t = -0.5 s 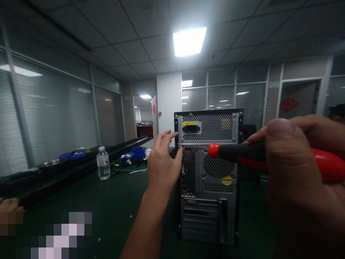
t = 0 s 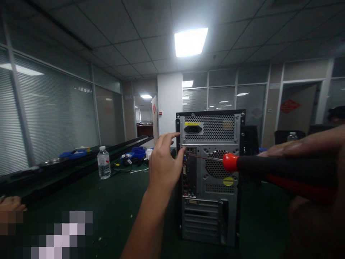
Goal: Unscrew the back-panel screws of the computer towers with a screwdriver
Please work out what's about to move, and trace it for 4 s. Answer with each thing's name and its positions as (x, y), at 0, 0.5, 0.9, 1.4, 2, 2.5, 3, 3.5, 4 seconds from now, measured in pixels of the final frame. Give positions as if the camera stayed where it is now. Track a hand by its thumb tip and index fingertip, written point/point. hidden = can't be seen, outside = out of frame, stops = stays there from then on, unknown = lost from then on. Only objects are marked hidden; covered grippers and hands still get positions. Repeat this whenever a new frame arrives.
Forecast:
red and black screwdriver: (258, 158) (257, 161) (240, 160) (261, 184) (276, 200) (248, 186) (239, 181) hidden hidden
computer tower with silver back panel: (210, 178) (210, 178) (210, 178) (210, 178) (212, 178) (211, 182) (207, 177) (199, 163) (194, 153)
left hand: (182, 148)/(181, 134) (182, 148)/(179, 135) (182, 149)/(178, 135) (182, 148)/(176, 132) (198, 154)/(185, 148) (198, 155)/(185, 155) (195, 153)/(184, 154) (189, 147)/(181, 147) (186, 141)/(179, 141)

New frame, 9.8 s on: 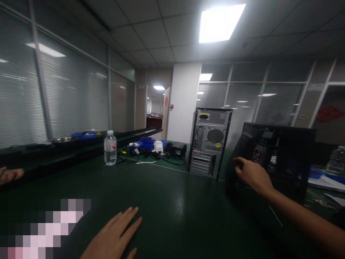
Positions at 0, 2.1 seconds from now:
black computer side panel: (235, 170) (98, 217)
left hand: (133, 248)/(142, 221) outside/(101, 252)

